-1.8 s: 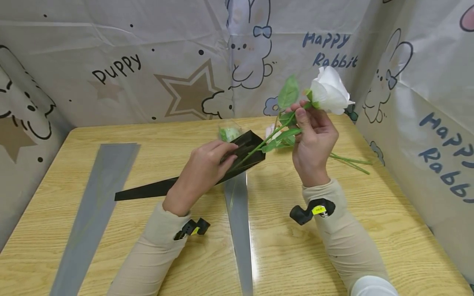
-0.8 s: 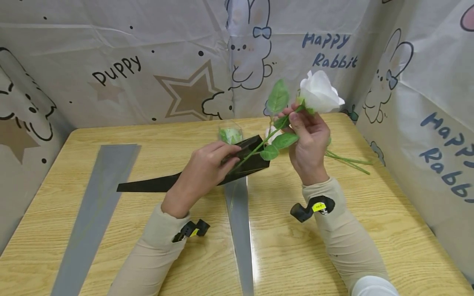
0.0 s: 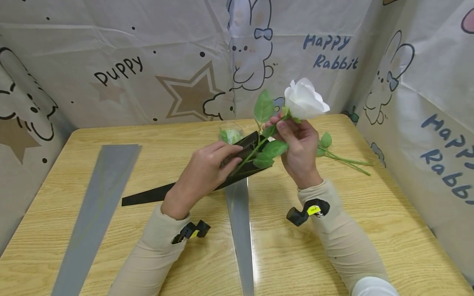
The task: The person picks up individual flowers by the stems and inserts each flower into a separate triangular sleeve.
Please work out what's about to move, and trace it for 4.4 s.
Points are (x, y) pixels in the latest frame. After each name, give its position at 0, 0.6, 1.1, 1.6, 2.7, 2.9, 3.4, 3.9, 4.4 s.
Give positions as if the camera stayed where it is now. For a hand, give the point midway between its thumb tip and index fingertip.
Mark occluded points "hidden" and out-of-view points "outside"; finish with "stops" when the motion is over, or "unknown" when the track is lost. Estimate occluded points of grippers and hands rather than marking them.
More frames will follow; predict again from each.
white rose with green stem: (276, 127) (272, 130) (272, 131) (265, 134) (261, 141) (261, 141) (263, 140) (260, 145) (259, 144)
right hand: (271, 120) (270, 122) (269, 123) (263, 125) (262, 132) (262, 132) (264, 132) (260, 141) (274, 137)

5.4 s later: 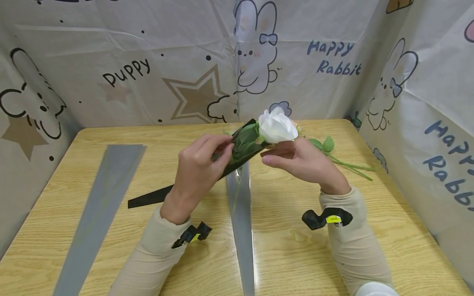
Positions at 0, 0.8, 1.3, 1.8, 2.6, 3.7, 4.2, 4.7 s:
white rose with green stem: (252, 140) (251, 142) (245, 152) (241, 156) (238, 153) (228, 162) (224, 164) (224, 166)
black triangular sleeve: (206, 173) (208, 183) (203, 187) (195, 190) (187, 192) (168, 190) (168, 186) (169, 184)
right hand: (258, 153) (255, 150) (246, 154) (242, 158) (274, 134) (247, 155) (240, 161) (234, 166)

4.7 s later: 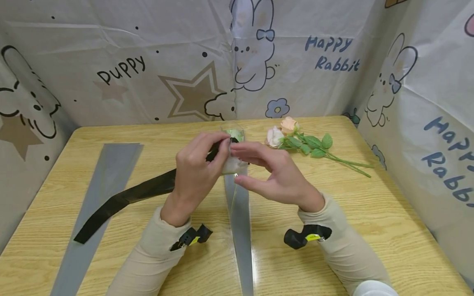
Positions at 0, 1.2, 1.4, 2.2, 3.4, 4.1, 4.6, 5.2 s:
white rose with green stem: (221, 164) (222, 171) (222, 171) (223, 172) (228, 159) (239, 142) (209, 131) (204, 140)
black triangular sleeve: (164, 183) (169, 183) (172, 188) (177, 190) (204, 176) (225, 165) (218, 177) (212, 185)
left hand: (223, 140) (229, 145) (229, 145) (226, 142) (224, 136) (225, 137) (201, 128) (195, 135)
right hand: (231, 165) (231, 178) (232, 174) (235, 155) (236, 150) (258, 125) (261, 122) (262, 128)

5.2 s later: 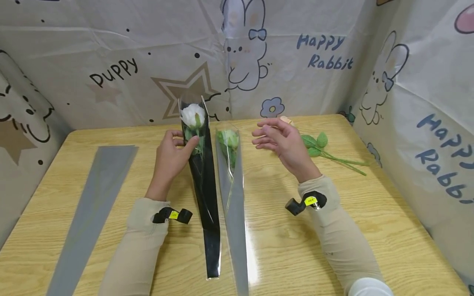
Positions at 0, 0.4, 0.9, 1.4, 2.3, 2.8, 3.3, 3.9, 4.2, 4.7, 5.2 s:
white rose with green stem: (197, 141) (200, 152) (205, 156) stops
black triangular sleeve: (206, 186) (207, 193) (210, 195) stops
grey translucent triangular sleeve: (92, 212) (92, 212) (92, 212) (92, 212) (92, 212) (92, 212) (103, 199) (101, 199) (95, 199) (92, 193) (137, 192)
left hand: (188, 136) (190, 142) (196, 145) (197, 145) (168, 142) (124, 145) (122, 155) (119, 153) (114, 149) (109, 134) (130, 122)
right hand: (254, 128) (252, 138) (254, 139) (258, 137) (268, 132) (264, 133) stops

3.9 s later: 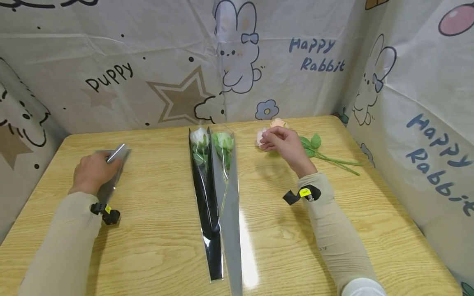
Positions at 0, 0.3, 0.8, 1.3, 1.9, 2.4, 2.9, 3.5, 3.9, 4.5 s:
grey translucent triangular sleeve: (95, 201) (89, 201) (86, 195) (128, 191) (174, 193) (183, 207) (170, 202) (177, 197) stops
left hand: (114, 156) (110, 152) (104, 138) (124, 125) (167, 127) (213, 148) (227, 156) (213, 136) stops
right hand: (257, 136) (258, 136) (257, 136) (256, 136) (250, 138) (231, 146) (231, 150) (231, 153) (231, 156) (230, 157)

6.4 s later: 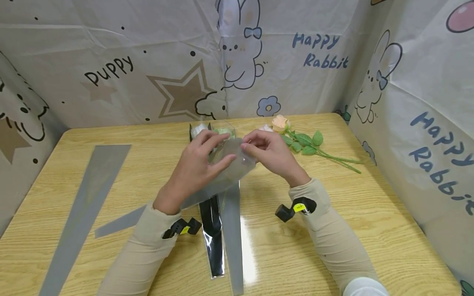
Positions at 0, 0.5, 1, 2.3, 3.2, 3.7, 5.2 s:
grey translucent triangular sleeve: (186, 194) (181, 187) (187, 185) (188, 185) (190, 185) (189, 182) (183, 185)
left hand: (227, 147) (229, 148) (234, 153) (231, 151) (228, 148) (226, 145) (217, 142)
right hand: (237, 146) (236, 146) (237, 143) (245, 140) (246, 138) (258, 130) (283, 136)

